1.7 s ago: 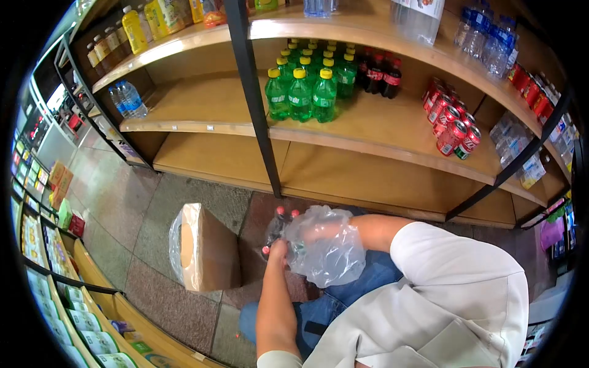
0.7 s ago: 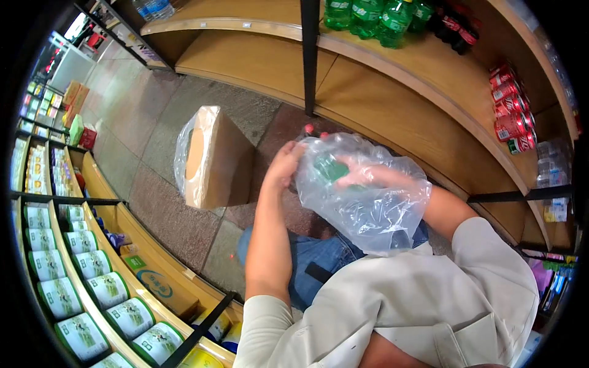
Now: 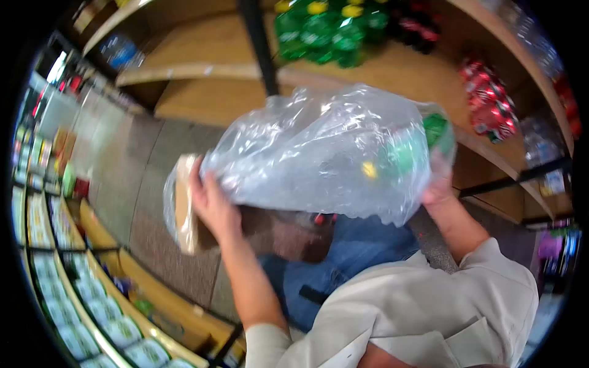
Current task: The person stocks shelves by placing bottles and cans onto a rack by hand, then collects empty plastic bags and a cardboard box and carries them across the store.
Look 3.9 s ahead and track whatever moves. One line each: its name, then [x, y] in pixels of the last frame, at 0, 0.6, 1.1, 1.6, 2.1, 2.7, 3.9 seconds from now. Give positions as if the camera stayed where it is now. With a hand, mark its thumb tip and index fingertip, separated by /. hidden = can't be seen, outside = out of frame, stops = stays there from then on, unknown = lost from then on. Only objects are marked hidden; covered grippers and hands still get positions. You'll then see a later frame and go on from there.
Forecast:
empty clear plastic bag: [318, 156] [100, 155] [161, 174] stops
green Sprite bottle: [409, 147] [426, 74] [379, 30] stops
plastic-wrapped cola pack: [313, 219] [313, 219] [313, 219] [313, 219] [313, 219] [314, 192] [309, 190]
small cola bottle: hidden hidden hidden hidden hidden [300, 201] [373, 45]
left hand: [210, 172]/[203, 159] [114, 237]/[115, 238] [199, 199]/[174, 203] [202, 198]/[177, 204] [224, 199]/[202, 193] [288, 204]/[280, 191] [294, 202]/[282, 195]
right hand: [432, 146]/[410, 129] [425, 62]/[414, 63] [377, 36]/[378, 17] [382, 32]/[389, 18] [302, 203]/[298, 200] [316, 205]/[299, 192] [371, 40]/[385, 12]

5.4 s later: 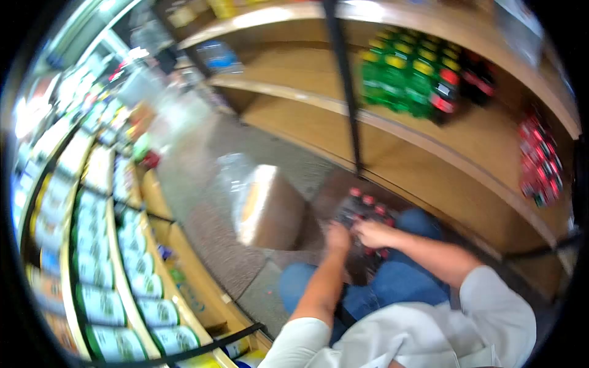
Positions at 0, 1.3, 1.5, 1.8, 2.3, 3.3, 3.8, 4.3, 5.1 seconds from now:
plastic-wrapped cola pack: [365, 225] [375, 232] [374, 231] [374, 233] [372, 241] [370, 234] [371, 237] [372, 234] [376, 244]
small cola bottle: hidden [490, 150] [488, 110] [482, 97] [485, 90] stops
small cola bottle: hidden hidden hidden hidden [366, 239] [401, 229] [483, 115] stops
left hand: [344, 231]/[331, 221] [358, 231]/[346, 224] [357, 232]/[347, 227] [356, 231]/[346, 227] [353, 228]/[350, 227] [356, 230]/[348, 226] [377, 245]/[368, 241] [387, 242]/[384, 238] [384, 236]/[379, 239]
right hand: [360, 236]/[355, 234] [507, 132]/[512, 120] [491, 92]/[494, 85] [484, 79]/[489, 71] [371, 233]/[363, 233] [412, 228]/[414, 216] [485, 95]/[492, 91] [478, 134]/[488, 120] [387, 226]/[389, 227]

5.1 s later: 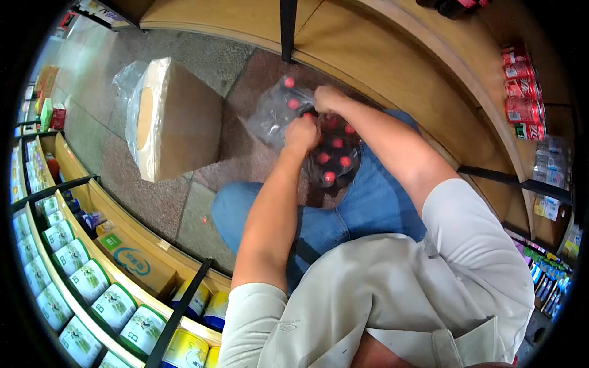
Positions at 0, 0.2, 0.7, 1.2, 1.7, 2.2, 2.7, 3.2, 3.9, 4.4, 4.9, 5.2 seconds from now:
plastic-wrapped cola pack: [308, 133] [306, 131] [297, 140] [286, 142] [290, 142] [289, 145] [286, 145] [286, 145] [274, 142] [283, 147] [285, 142] [293, 143]
pair of small cola bottles: hidden hidden hidden hidden [279, 131] [448, 106] [488, 17] [485, 15] [490, 12] stops
small cola bottle: hidden hidden hidden hidden hidden hidden hidden hidden hidden [282, 150] [507, 34] [473, 7]
left hand: [318, 122]/[312, 127] [317, 126]/[311, 131] [298, 183]/[294, 183] [297, 183]/[294, 181] [306, 165]/[300, 162] [284, 146]/[275, 144] [277, 131]/[268, 135] [279, 133]/[273, 139] [316, 203]/[308, 190] [252, 139]/[242, 139] [266, 151]/[257, 143] [270, 132]/[261, 127]
right hand: [319, 109]/[322, 110] [315, 104]/[317, 100] [322, 84]/[322, 84] [296, 140]/[290, 131] [282, 139]/[279, 134] [499, 72]/[498, 64] outside unknown

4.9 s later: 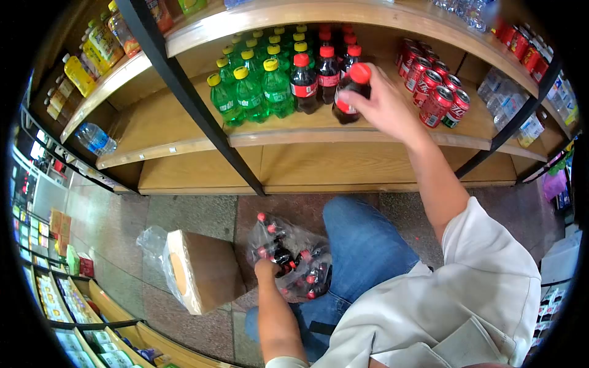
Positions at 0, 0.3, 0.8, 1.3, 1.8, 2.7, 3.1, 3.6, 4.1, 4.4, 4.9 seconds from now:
plastic-wrapped cola pack: [290, 258] [292, 257] [298, 246] [298, 246] [298, 248] [201, 286] [208, 297] [272, 255] [307, 232] [318, 243] [324, 231]
small cola bottle: [352, 94] [330, 89] stops
small cola bottle: hidden [278, 257] [322, 230] [367, 91] [358, 88] stops
pair of small cola bottles: hidden hidden hidden hidden hidden hidden hidden [299, 249] [409, 129] [387, 64] [366, 56]
left hand: [279, 270]/[269, 267] [272, 256]/[265, 256] [323, 241]/[315, 226] [290, 243]/[283, 247] [260, 253]/[254, 257] [242, 260]/[237, 264] [226, 253]/[225, 257] [295, 260]/[276, 242] [277, 244]/[267, 238] [278, 243]/[270, 239] [280, 251]/[269, 247]
right hand: [342, 94]/[355, 70] [320, 87]/[343, 68] [328, 248]/[318, 207] [352, 105]/[370, 90] [356, 113]/[379, 94] [272, 268]/[262, 262] [293, 257]/[278, 253] [300, 260]/[291, 248] [412, 166]/[406, 125] [382, 52]/[395, 41] [359, 46]/[364, 33]

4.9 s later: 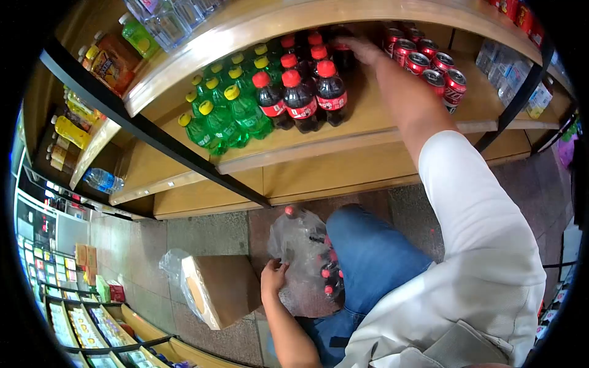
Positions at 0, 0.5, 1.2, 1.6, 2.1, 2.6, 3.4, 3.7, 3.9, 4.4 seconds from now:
plastic-wrapped cola pack: [303, 260] [302, 264] [269, 293] [251, 303] [276, 280] [295, 259] [295, 259] [295, 259] [295, 259] [304, 250]
small cola bottle: hidden hidden hidden [322, 237] [292, 246] [364, 59] [342, 57] [358, 48] stops
small cola bottle: hidden hidden hidden hidden hidden hidden [285, 254] [344, 237] [389, 133] [361, 64]
left hand: [287, 263]/[278, 260] [288, 260]/[280, 257] [284, 271]/[283, 270] [287, 273]/[286, 270] [296, 251]/[293, 250] [334, 253]/[323, 243] [292, 263]/[276, 260] [362, 243]/[329, 220] [321, 219]/[314, 197] [328, 278]/[307, 257]
right hand: [331, 40]/[336, 25] [344, 58]/[341, 45] [297, 247]/[297, 246] [320, 241]/[317, 218] [318, 248]/[298, 219] [374, 68]/[357, 54] [346, 62]/[341, 34] [366, 238]/[337, 216] [372, 158]/[382, 121] [359, 97]/[365, 73]

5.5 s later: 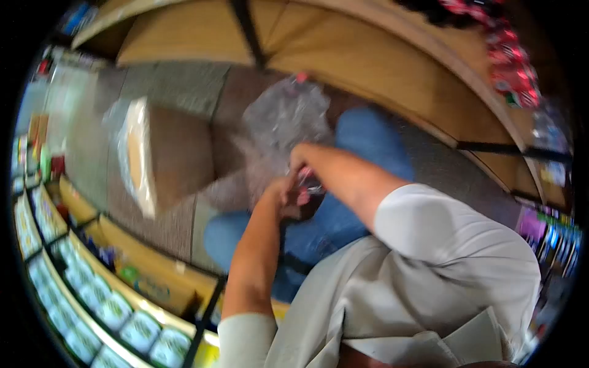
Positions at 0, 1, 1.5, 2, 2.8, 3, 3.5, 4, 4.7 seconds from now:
plastic-wrapped cola pack: [287, 133] [282, 127] [277, 130] [268, 133] [285, 134] [288, 127] [292, 159] [288, 160] [309, 162]
small cola bottle: [308, 179] [500, 110] [495, 36] [501, 35] stops
small cola bottle: hidden hidden hidden hidden hidden [282, 135] [301, 152] [404, 136] [503, 20]
left hand: [298, 170]/[303, 182] [271, 133]/[276, 129] [269, 140]/[264, 132] [238, 139]/[238, 126] [262, 143]/[257, 124] [260, 140]/[256, 121] [276, 146]/[274, 119] [259, 135]/[258, 119] [280, 142]/[280, 123]
right hand: [296, 185]/[303, 183] [497, 140]/[505, 102] [490, 30]/[502, 14] [512, 72]/[526, 71] [269, 171]/[255, 147] [274, 165]/[259, 156] [282, 165]/[280, 164] [415, 131]/[408, 116] unknown

